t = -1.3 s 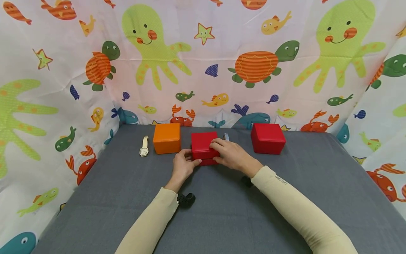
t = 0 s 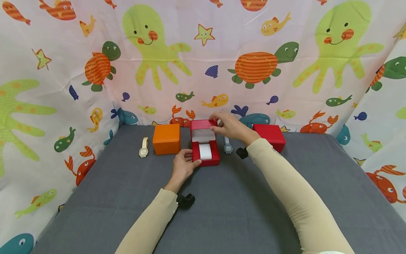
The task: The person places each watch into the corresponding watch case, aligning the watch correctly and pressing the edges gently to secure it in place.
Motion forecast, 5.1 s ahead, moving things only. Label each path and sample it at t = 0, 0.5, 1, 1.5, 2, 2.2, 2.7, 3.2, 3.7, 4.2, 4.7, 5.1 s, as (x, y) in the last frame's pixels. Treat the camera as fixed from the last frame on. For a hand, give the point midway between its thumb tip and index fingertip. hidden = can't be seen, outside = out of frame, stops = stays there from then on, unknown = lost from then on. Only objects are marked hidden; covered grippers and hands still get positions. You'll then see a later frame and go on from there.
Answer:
blue wristwatch: (228, 148) (228, 148) (228, 148) (228, 148) (228, 148) (228, 148) (228, 147) (226, 147) (223, 147) (221, 154) (217, 157) (215, 155)
left hand: (198, 155) (198, 155) (198, 155) (204, 151) (206, 151) (206, 151) (208, 151) (208, 148) (209, 150) (213, 154) (211, 153) (210, 151)
right hand: (211, 125) (211, 121) (214, 120) (222, 134) (227, 141) (227, 143) (227, 144) (225, 144) (224, 141) (221, 147) (218, 151) (217, 150)

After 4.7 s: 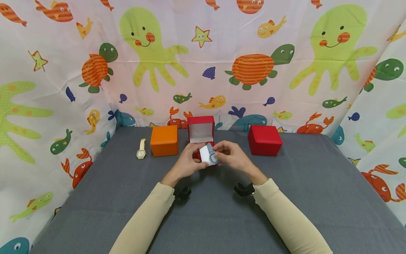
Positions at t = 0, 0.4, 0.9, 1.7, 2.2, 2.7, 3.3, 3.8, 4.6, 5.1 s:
blue wristwatch: (214, 157) (212, 155) (215, 153) (211, 147) (211, 146) (212, 147) (213, 158) (212, 158) stops
white watch cushion: (207, 156) (205, 153) (207, 155) (204, 151) (204, 147) (204, 148) (207, 155) (206, 155) (210, 156) (210, 154)

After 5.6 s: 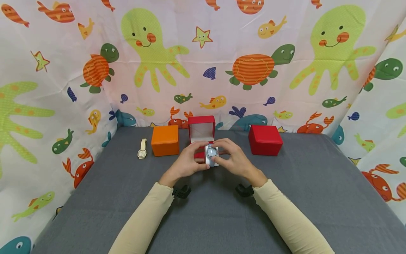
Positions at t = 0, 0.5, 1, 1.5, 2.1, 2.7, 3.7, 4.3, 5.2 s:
red watch case: (202, 143) (202, 143) (202, 143) (202, 143) (202, 143) (202, 143) (203, 145) (203, 150) (203, 151)
blue wristwatch: (211, 152) (209, 151) (205, 149) (203, 148) (202, 148) (203, 150) (203, 150) (203, 150) hidden
white watch cushion: (212, 156) (209, 154) (205, 151) (203, 150) (203, 151) (204, 153) (204, 153) (204, 153) hidden
left hand: (211, 154) (209, 153) (205, 150) (202, 149) (203, 150) (201, 150) (196, 154) stops
right hand: (213, 152) (213, 154) (209, 151) (207, 149) (207, 150) (212, 139) (209, 124) (212, 143) (212, 157)

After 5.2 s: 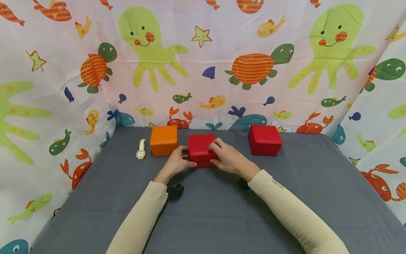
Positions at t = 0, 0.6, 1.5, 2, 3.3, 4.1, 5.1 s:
red watch case: (202, 151) (203, 151) (210, 138) stops
orange watch case: (164, 141) (164, 141) (164, 141) (164, 141) (164, 141) (164, 141) (173, 149)
left hand: (195, 156) (193, 154) (202, 139) (202, 139) (162, 145) (157, 144) (166, 154)
right hand: (212, 157) (215, 152) (222, 138) (222, 138) (191, 146) (175, 143) (185, 150)

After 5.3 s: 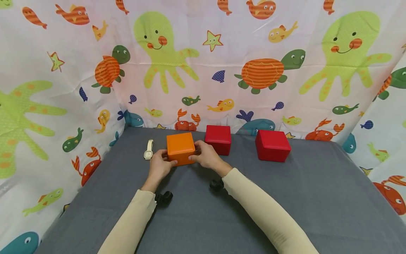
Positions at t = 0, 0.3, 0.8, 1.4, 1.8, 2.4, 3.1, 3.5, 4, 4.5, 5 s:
left hand: (175, 155) (175, 155) (175, 155) (175, 155) (175, 155) (176, 155) (176, 155) (176, 155) (176, 155) (171, 153) (154, 151)
right hand: (193, 151) (192, 150) (192, 148) (188, 152) (190, 153) (188, 143) (185, 123) (185, 119) (190, 124) (190, 141) (183, 149)

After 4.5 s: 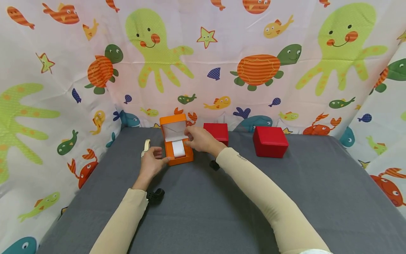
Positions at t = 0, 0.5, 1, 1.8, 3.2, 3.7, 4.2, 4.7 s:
cream wristwatch: (145, 150) (146, 151) (146, 152) (147, 153) (173, 147) (192, 150) (196, 153) (196, 152)
white watch cushion: (178, 148) (178, 149) (178, 149) (178, 149) (190, 151) (204, 152) stops
left hand: (168, 153) (151, 151) (151, 153) (151, 154) (176, 148) (195, 150) (199, 153) (199, 152)
right hand: (186, 140) (180, 148) (180, 148) (179, 149) (192, 150) (205, 151) (208, 152) (209, 151)

